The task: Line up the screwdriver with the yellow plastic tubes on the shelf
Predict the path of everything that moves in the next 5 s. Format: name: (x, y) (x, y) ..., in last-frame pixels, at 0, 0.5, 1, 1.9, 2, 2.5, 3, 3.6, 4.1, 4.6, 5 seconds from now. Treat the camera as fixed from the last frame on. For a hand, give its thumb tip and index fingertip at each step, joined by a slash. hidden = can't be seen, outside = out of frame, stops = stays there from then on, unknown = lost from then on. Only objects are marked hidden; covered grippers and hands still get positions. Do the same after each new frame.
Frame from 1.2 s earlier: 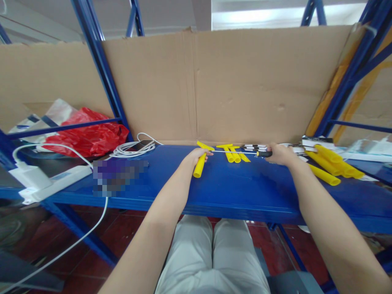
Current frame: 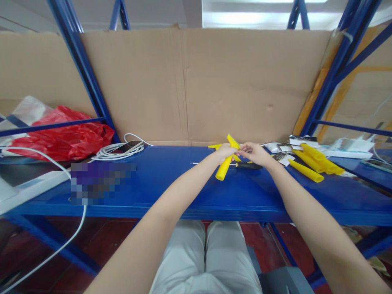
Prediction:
black and yellow screwdriver: (233, 164) (233, 164) (233, 164) (233, 164) (233, 164) (234, 163) (238, 149) (239, 146) stops
yellow T-shaped plastic scraper: (227, 159) (238, 157) (239, 158) (240, 158) (236, 157) (195, 162) stops
left hand: (236, 155)/(238, 152) (248, 152)/(252, 151) unknown
right hand: (236, 154)/(240, 153) (243, 153)/(248, 153) (255, 155)/(256, 157) (257, 152)/(254, 154) (253, 153)/(252, 156) (251, 167)/(247, 165) (261, 149)/(256, 144) stops

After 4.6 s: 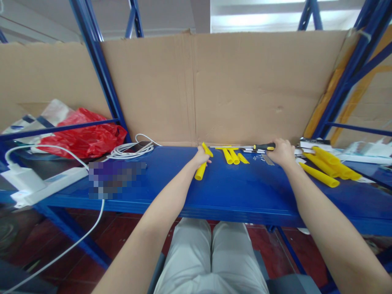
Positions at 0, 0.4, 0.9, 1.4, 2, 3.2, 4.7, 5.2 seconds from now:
right hand: (268, 150)/(265, 145) (268, 150)/(265, 145) (265, 152)/(262, 147) (264, 152)/(266, 145) (261, 156)/(265, 150) stops

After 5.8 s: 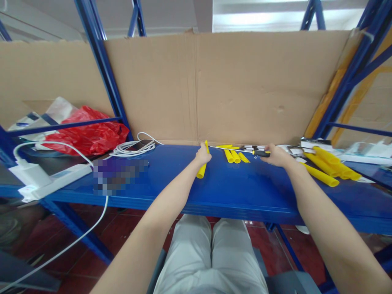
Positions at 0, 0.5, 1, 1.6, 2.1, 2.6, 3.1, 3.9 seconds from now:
black and yellow screwdriver: (249, 151) (249, 152) (249, 152) (250, 153) (249, 153) (249, 153) (249, 155) (240, 164)
yellow T-shaped plastic scraper: (203, 162) (203, 162) (204, 162) (202, 161) (202, 159) (203, 158) (201, 158) (226, 157)
left hand: (210, 156)/(206, 146) (212, 155)/(207, 145) (211, 156)/(208, 145) (208, 153)/(205, 144) (208, 153)/(203, 145) (209, 151)/(206, 144) (205, 149)/(199, 142) (234, 150)/(230, 140)
right hand: (261, 157)/(262, 152) (261, 159)/(263, 152) (264, 157)/(264, 152) (265, 157)/(265, 152) (264, 158)/(264, 153) (264, 159)/(264, 153) (264, 161)/(265, 156) (243, 157)/(243, 156)

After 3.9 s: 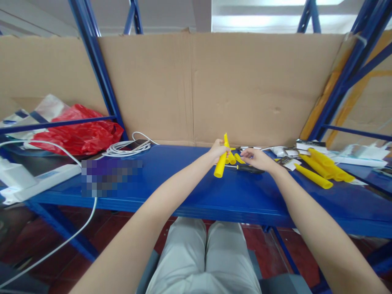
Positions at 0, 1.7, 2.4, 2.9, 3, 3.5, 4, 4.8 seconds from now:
yellow T-shaped plastic scraper: (222, 158) (250, 161) (223, 152) (217, 160) stops
thin metal blade: hidden hidden hidden hidden (239, 156) (265, 159) (264, 160) hidden
left hand: (230, 151)/(227, 142) (257, 152)/(255, 148) (232, 146)/(236, 134) (222, 161)/(237, 157) stops
right hand: (239, 159)/(239, 158) (266, 153)/(263, 155) (256, 159)/(250, 161) unknown

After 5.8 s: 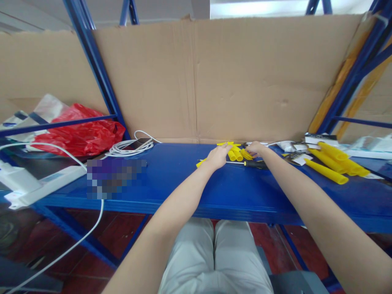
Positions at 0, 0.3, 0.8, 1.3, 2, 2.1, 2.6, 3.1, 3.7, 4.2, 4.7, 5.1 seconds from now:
yellow T-shaped plastic scraper: (217, 158) (218, 158) (222, 157) (251, 147) (245, 144) (241, 145) (227, 149) stops
yellow T-shaped plastic scraper: (322, 170) (322, 170) (322, 170) (322, 170) (322, 170) (322, 170) (322, 170) (322, 170) (322, 170) (322, 170) (322, 166) (296, 133)
black and white card sleeve: (300, 159) (300, 159) (300, 159) (300, 159) (300, 159) (300, 159) (300, 159) (300, 159) (300, 159) (300, 159) (298, 158) (279, 127)
left hand: (222, 154)/(232, 147) (222, 154)/(232, 147) (223, 153)/(232, 143) (238, 160)/(245, 150) (245, 162)/(243, 149) (240, 157)/(239, 146) (230, 156)/(228, 148) (228, 158)/(229, 153) (226, 157)/(229, 153) (228, 156)/(231, 152) (230, 156)/(234, 151) (236, 150)/(233, 140)
right hand: (243, 151)/(242, 148) (239, 152)/(241, 149) (236, 144)/(235, 144) (263, 132)/(264, 132) (247, 135)/(245, 134) (240, 141)/(238, 137) (236, 151)/(230, 151) (238, 156)/(233, 155) (241, 151)/(236, 150) unknown

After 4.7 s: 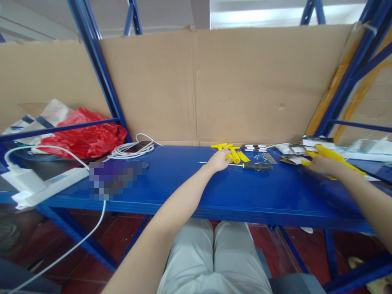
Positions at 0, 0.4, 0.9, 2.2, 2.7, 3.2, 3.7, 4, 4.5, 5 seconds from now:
black and yellow screwdriver: (238, 166) (238, 166) (238, 166) (238, 166) (238, 166) (238, 166) (238, 166) (238, 166) (239, 162) (247, 144)
yellow T-shaped plastic scraper: (318, 168) (290, 136) (232, 144) (226, 145) (208, 142) (206, 151) (210, 151) (211, 156) (205, 154) (201, 160)
black and white card sleeve: (295, 160) (275, 130) (227, 137) (227, 140) (227, 145) (252, 142) (254, 144) stops
left hand: (229, 158)/(234, 153) (235, 152)/(232, 143) (227, 143)/(229, 146) (220, 135)/(223, 137) (205, 134)/(208, 134) (210, 146)/(204, 139) (213, 147)/(212, 141) (218, 151)/(218, 148) (213, 151)/(215, 147) (207, 156)/(207, 153)
right hand: (304, 161)/(307, 165) (283, 139)/(287, 136) (233, 147)/(233, 145) (234, 142)/(235, 145) (235, 137)/(241, 143) (260, 140)/(262, 137) unknown

